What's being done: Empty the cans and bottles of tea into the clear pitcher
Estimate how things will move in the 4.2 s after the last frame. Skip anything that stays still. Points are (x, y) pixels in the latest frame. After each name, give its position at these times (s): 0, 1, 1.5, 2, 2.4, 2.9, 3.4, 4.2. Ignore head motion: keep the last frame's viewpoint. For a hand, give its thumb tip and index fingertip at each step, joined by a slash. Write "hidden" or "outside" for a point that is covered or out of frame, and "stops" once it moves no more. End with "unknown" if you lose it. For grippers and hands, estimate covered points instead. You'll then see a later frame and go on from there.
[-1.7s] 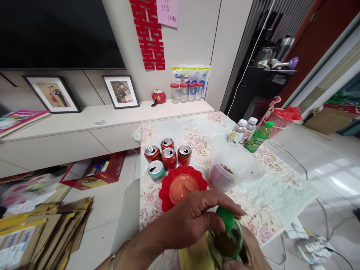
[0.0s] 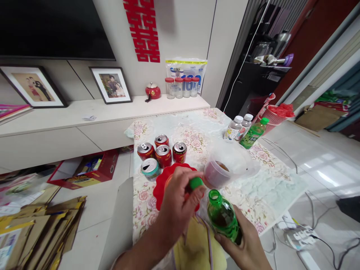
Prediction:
green tea bottle: (224, 218) (291, 210) (282, 166) (279, 161) stops
green bottle cap: (196, 184) (220, 223) hidden hidden hidden hidden hidden hidden
left hand: (201, 186)/(202, 176) (214, 228)/(225, 222) (209, 219)/(215, 217) (209, 218)/(216, 211) (210, 217)/(215, 211) (210, 219)/(217, 209) stops
right hand: (217, 229)/(219, 207) (281, 221)/(282, 202) (275, 178)/(282, 157) (282, 168)/(280, 151) (283, 167)/(280, 149) (284, 166)/(280, 148) stops

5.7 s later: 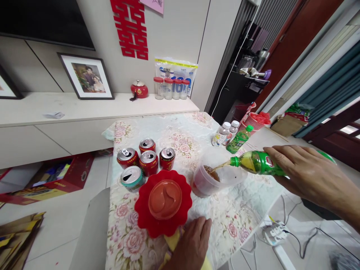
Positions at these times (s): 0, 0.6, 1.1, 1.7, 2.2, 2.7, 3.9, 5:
green tea bottle: (270, 164) (271, 159) (266, 152) (256, 148) (254, 164) (229, 220) (217, 233) (210, 229)
green bottle cap: hidden hidden (206, 230) (198, 221) (189, 210) (191, 212) (195, 218) (191, 212)
left hand: (201, 232)/(209, 221) (201, 235)/(211, 224) (200, 240)/(211, 220) (201, 231)/(199, 211) (194, 217)/(189, 197) (188, 214)/(197, 188) (201, 220)/(200, 209) (191, 211)/(194, 202)
right hand: (276, 167)/(266, 153) (274, 161)/(261, 150) (265, 153)/(250, 145) (252, 152)/(233, 148) (262, 166)/(251, 151) (240, 229)/(229, 202) (219, 252)/(211, 216) (206, 239)/(211, 209)

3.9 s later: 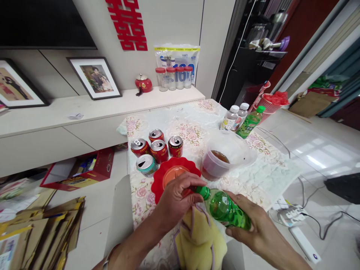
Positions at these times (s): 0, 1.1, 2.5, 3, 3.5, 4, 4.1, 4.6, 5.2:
green tea bottle: (226, 209) (219, 205) (168, 110) (173, 127) stops
green bottle cap: (201, 192) (196, 187) (161, 86) (172, 114) stops
green tea bottle: (250, 123) (250, 123) (250, 123) (250, 123) (250, 121) (287, 156) (287, 180) (243, 234) (224, 217)
green bottle cap: (261, 109) (261, 109) (261, 109) (261, 109) (261, 110) (313, 143) (310, 165) hidden (239, 212)
left hand: (208, 196)/(208, 187) (199, 189)/(201, 182) (171, 107)/(162, 94) (176, 129)/(171, 121) (170, 130)/(167, 117) (195, 149)/(202, 147) (213, 169)/(221, 169) (263, 228)/(276, 209) (236, 207)/(234, 182)
right hand: (229, 225)/(220, 195) (217, 214)/(219, 188) unknown

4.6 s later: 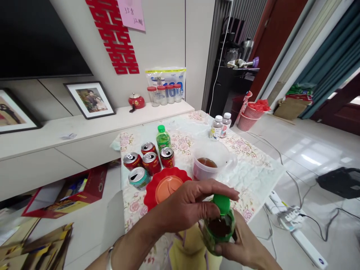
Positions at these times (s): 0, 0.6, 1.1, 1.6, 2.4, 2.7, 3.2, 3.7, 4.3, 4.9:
green tea bottle: (219, 227) (206, 216) (205, 215) (205, 217) (253, 164) (245, 154) (243, 151) (242, 149) (240, 147) (238, 145)
green bottle cap: hidden (186, 197) (180, 197) (181, 196) (197, 223) (196, 223) stops
left hand: (229, 216)/(239, 199) (211, 203)/(212, 183) (206, 196)/(196, 191) (199, 200)/(196, 196) (200, 233)/(204, 223) stops
right hand: (214, 249)/(211, 219) (204, 235)/(204, 212) (204, 232)/(201, 207) (205, 236)/(200, 208) (256, 175)/(260, 158) (258, 163)/(256, 150) (260, 160)/(253, 146) (263, 156)/(253, 143) (264, 151)/(254, 140) (269, 149)/(255, 138)

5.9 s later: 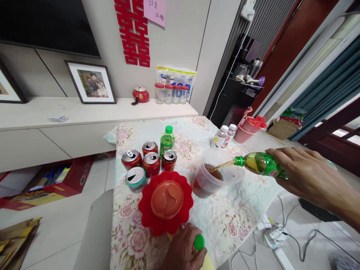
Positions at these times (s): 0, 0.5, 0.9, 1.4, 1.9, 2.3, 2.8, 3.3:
green tea bottle: (268, 165) (269, 163) (267, 160) (262, 153) (253, 148) (252, 154) (255, 208) (220, 225)
green bottle cap: (199, 242) (199, 242) (199, 242) (201, 239) (197, 228) (194, 222) (182, 200) (192, 209)
left hand: (194, 248)/(200, 240) (195, 247)/(200, 240) (195, 249)/(200, 240) (200, 247)/(204, 238) (199, 236)/(198, 223) (197, 227)/(195, 216) (186, 202)/(184, 194) (198, 213)/(197, 199)
right hand: (282, 169)/(269, 156) (279, 164)/(265, 153) (273, 162)/(257, 152) (259, 152)/(245, 150) (250, 150)/(235, 149) (251, 155)/(237, 151) (256, 219)/(248, 183) (224, 245)/(209, 206)

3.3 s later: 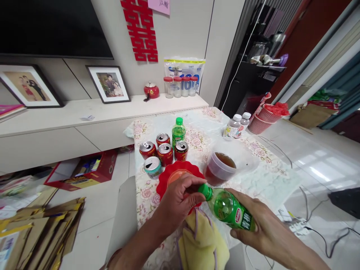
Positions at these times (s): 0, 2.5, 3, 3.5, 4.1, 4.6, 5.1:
green tea bottle: (232, 210) (193, 128) (194, 132) stops
green bottle cap: (204, 191) hidden (194, 116) hidden hidden (198, 117) (198, 117)
white-capped tea bottle with pink label: (242, 125) (242, 125) (242, 125) (242, 125) (258, 143) (289, 216) hidden
left hand: (209, 195)/(208, 184) (199, 116)/(197, 114) (195, 120)/(192, 119) (197, 121)/(200, 114) (212, 125)/(218, 120) (295, 203)/(318, 189) (261, 213)/(256, 194)

